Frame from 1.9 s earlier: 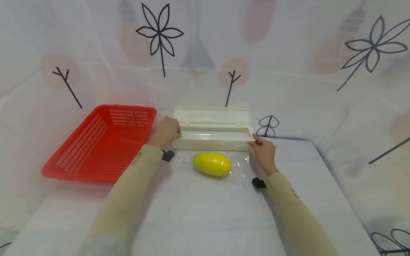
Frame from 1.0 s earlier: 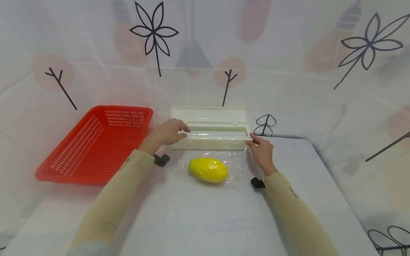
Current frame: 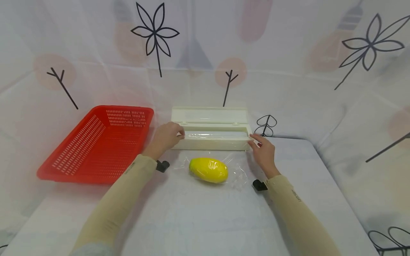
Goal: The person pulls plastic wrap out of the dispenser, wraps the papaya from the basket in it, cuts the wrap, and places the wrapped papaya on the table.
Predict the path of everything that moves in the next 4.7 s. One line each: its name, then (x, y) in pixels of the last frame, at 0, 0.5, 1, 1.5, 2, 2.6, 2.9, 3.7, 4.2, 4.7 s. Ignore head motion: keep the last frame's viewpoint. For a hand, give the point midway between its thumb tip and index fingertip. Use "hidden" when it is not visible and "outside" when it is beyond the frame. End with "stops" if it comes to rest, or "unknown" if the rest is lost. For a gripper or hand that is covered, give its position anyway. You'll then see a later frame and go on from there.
clear plastic wrap sheet: (211, 164) (211, 164) (213, 166) (212, 171) (213, 172) (216, 172) (218, 173) (215, 171) (215, 169) (214, 173)
left hand: (189, 138) (190, 140) (187, 149) (183, 163) (186, 173) (204, 161) (218, 171) (217, 170) (210, 162) (206, 171)
right hand: (256, 138) (257, 143) (258, 153) (257, 171) (253, 182) (256, 166) (252, 160) (230, 174) (234, 174) (233, 181)

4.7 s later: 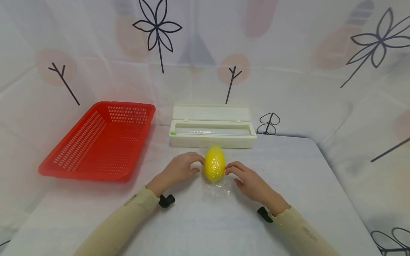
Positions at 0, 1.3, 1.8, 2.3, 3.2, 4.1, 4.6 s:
clear plastic wrap sheet: (216, 171) (215, 168) (214, 164) stops
left hand: (208, 169) (220, 185) (220, 173) (221, 170) (223, 169) (222, 172) (213, 167)
right hand: (235, 180) (223, 179) (222, 178) (223, 172) (224, 163) (225, 163) (235, 162)

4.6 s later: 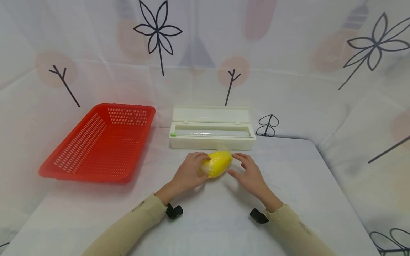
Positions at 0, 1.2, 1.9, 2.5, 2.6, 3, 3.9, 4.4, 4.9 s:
left hand: (214, 168) (219, 176) (217, 179) (219, 178) (220, 176) (223, 173) (223, 166) (225, 167) (226, 169)
right hand: (235, 163) (237, 182) (227, 176) (221, 171) (222, 170) (224, 167) (229, 161) stops

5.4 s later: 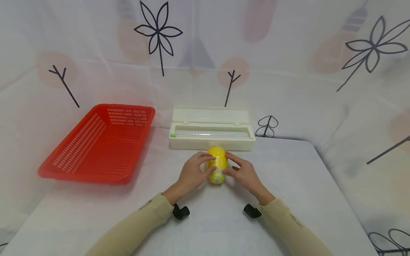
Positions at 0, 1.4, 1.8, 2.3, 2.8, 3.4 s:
left hand: (221, 164) (213, 160) (216, 160) stops

